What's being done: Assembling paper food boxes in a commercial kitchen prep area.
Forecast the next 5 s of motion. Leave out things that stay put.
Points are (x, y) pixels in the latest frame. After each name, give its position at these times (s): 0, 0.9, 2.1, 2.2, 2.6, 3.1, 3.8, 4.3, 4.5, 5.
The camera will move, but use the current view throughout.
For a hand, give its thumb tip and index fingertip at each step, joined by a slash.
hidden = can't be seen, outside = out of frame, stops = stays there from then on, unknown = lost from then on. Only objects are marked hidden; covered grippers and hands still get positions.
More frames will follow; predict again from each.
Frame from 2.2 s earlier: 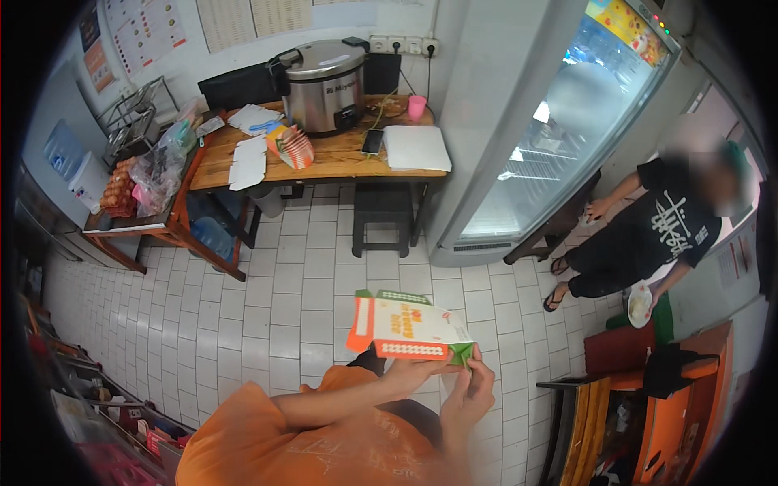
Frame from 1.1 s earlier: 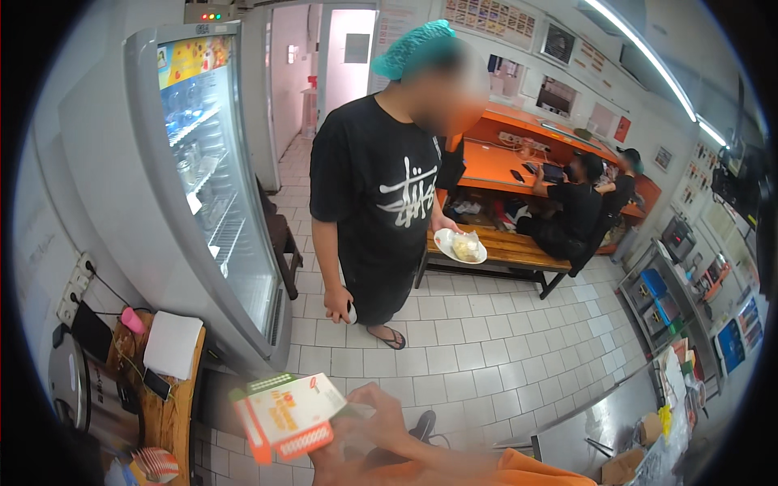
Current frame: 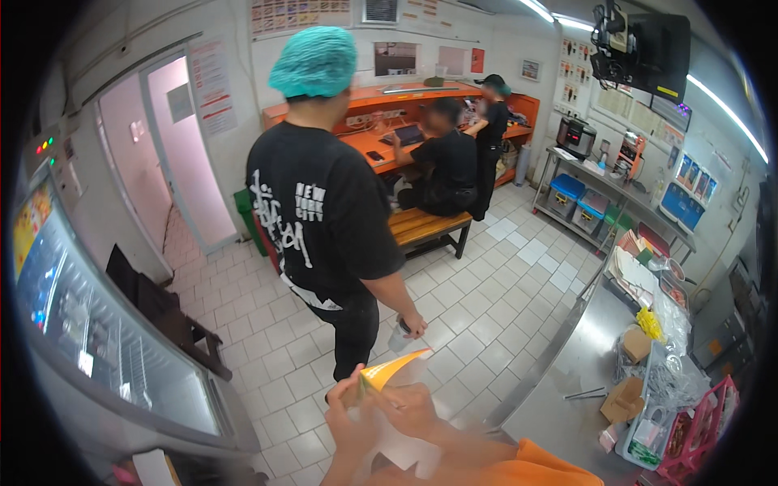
orange, white and green paper food box: (389, 377) (518, 213) (506, 140) (505, 140) (488, 136) (482, 148) (473, 163) (454, 165) stops
left hand: (367, 395)/(356, 382) (508, 209)/(509, 211) (500, 140)/(497, 139) (498, 138)/(494, 135) (479, 136)/(475, 129) (465, 151)/(462, 149) (463, 159)/(460, 164) (445, 166)/(442, 165) (448, 169)/(447, 171) (445, 173)/(445, 175)
right hand: (376, 399)/(381, 401) (511, 217)/(510, 215) (502, 144)/(502, 142) (500, 143)/(499, 141) (489, 136)/(488, 134) (482, 145)/(474, 138) (469, 165)/(466, 162) (452, 160)/(449, 160) stops

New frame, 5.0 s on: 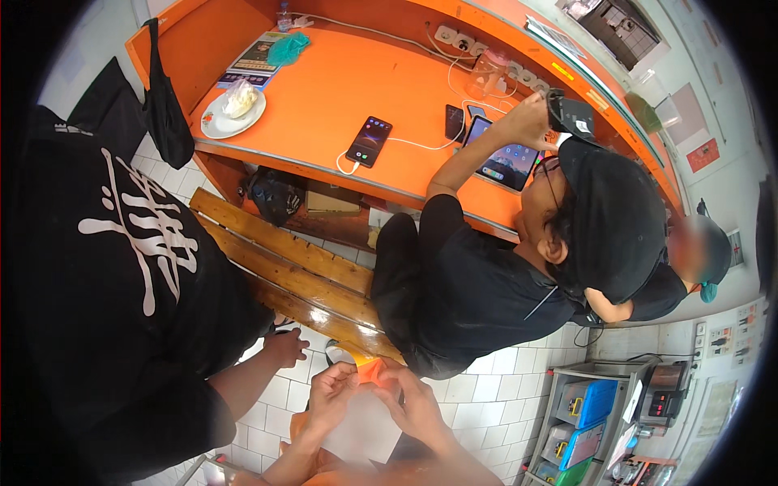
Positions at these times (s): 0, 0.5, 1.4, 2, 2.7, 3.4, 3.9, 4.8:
orange, white and green paper food box: (367, 403) (371, 390) (364, 390) (363, 377) (344, 374) (369, 401) (382, 397) (384, 390)
left hand: (360, 376)/(362, 374) (375, 376)/(381, 361) (370, 381)/(370, 378) (380, 380)/(382, 373) (331, 368)/(343, 377) (345, 362)/(341, 346) (385, 368)/(387, 347) (376, 363)/(361, 346)
right hand: (377, 392)/(387, 377) (390, 391)/(396, 379) (390, 400)/(390, 387) (387, 388)/(388, 380) (395, 369)/(407, 358) (383, 393)/(383, 372) (408, 383)/(403, 369) (411, 374)/(431, 358)

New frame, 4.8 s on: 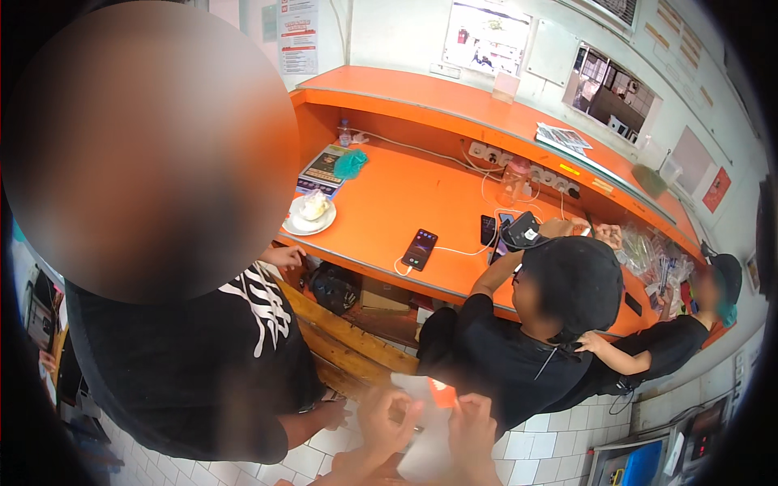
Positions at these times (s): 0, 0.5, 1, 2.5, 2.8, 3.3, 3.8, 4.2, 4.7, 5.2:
orange, white and green paper food box: (425, 423) (425, 425) (425, 411) (441, 421) (442, 431) (427, 406) (447, 422) (446, 421) (441, 423) (438, 415)
left hand: (422, 401)/(411, 387) (426, 414)/(428, 408) (435, 413)/(437, 407) (415, 418)/(397, 389) (429, 427)/(422, 407) (412, 420)/(440, 411) (416, 413)/(422, 414) (424, 416)/(423, 416) (422, 412)/(414, 420) (422, 419)/(424, 412)
right hand: (448, 414)/(463, 400) (445, 419)/(450, 417) (442, 426)/(445, 418) (467, 407)/(474, 402) (487, 402)/(486, 416) (449, 426)/(447, 421) (445, 415)/(450, 417) (437, 421)/(436, 421) (437, 420)/(433, 413) (440, 414)/(437, 406)

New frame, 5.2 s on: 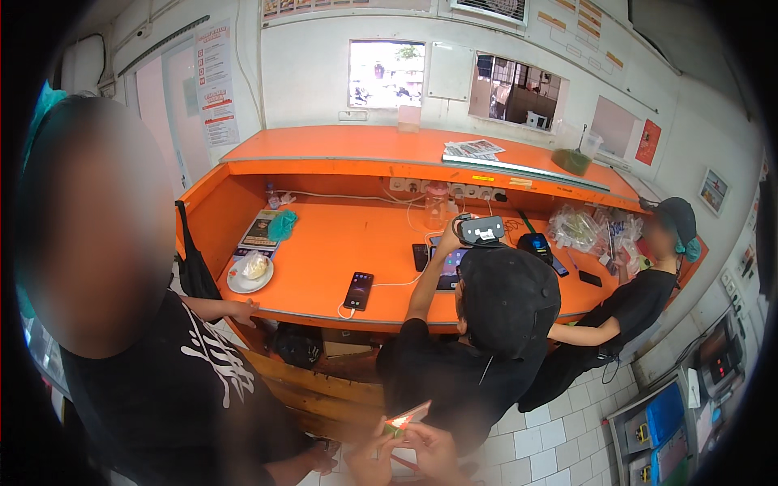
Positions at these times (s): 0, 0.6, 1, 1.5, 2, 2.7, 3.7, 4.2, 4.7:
orange, white and green paper food box: (406, 435) (433, 448) (439, 446) (391, 463) (395, 458) (410, 445) (413, 427) (408, 446) (397, 452)
left hand: (392, 442)/(391, 435) (395, 439)/(387, 421) (403, 442)/(394, 424) (343, 431)/(346, 427) (366, 437)/(363, 452) (383, 433)/(380, 443) (423, 452)/(418, 440) (391, 439)/(394, 433) (373, 431)/(385, 425)
right hand: (407, 434)/(403, 427) (400, 443)/(395, 436) (402, 439)/(398, 437) (396, 455)/(419, 429) (403, 449)/(412, 456) (432, 425)/(434, 414) (433, 426)/(453, 408) (416, 443)/(429, 417) (401, 473)/(419, 438)

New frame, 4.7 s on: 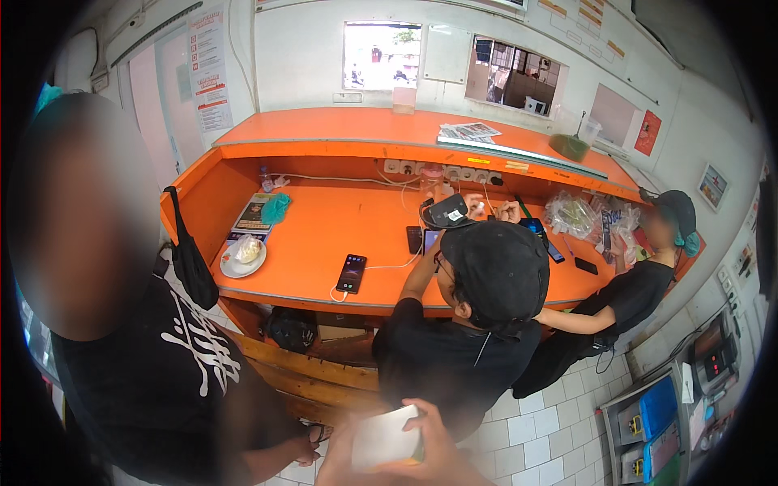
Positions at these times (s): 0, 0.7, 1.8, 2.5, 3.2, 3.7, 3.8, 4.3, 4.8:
orange, white and green paper food box: (387, 440) (402, 431) (400, 431) (397, 439) (400, 437) (402, 442) (409, 441) (427, 449) (403, 456)
left hand: (363, 418)/(376, 412) (384, 435)/(382, 417) (379, 429)/(388, 421) (372, 420)/(392, 422) (372, 419)/(392, 421) (380, 424)/(398, 425) (390, 426)/(401, 426) (390, 453)/(392, 431) (380, 453)/(377, 437)
right hand: (390, 462)/(409, 426) (413, 434)/(428, 419) (411, 443)/(422, 428) (408, 433)/(411, 429) (402, 433)/(413, 425) (411, 433)/(420, 425) (414, 429)/(421, 423) (434, 428)/(434, 428) (402, 444)/(404, 434)

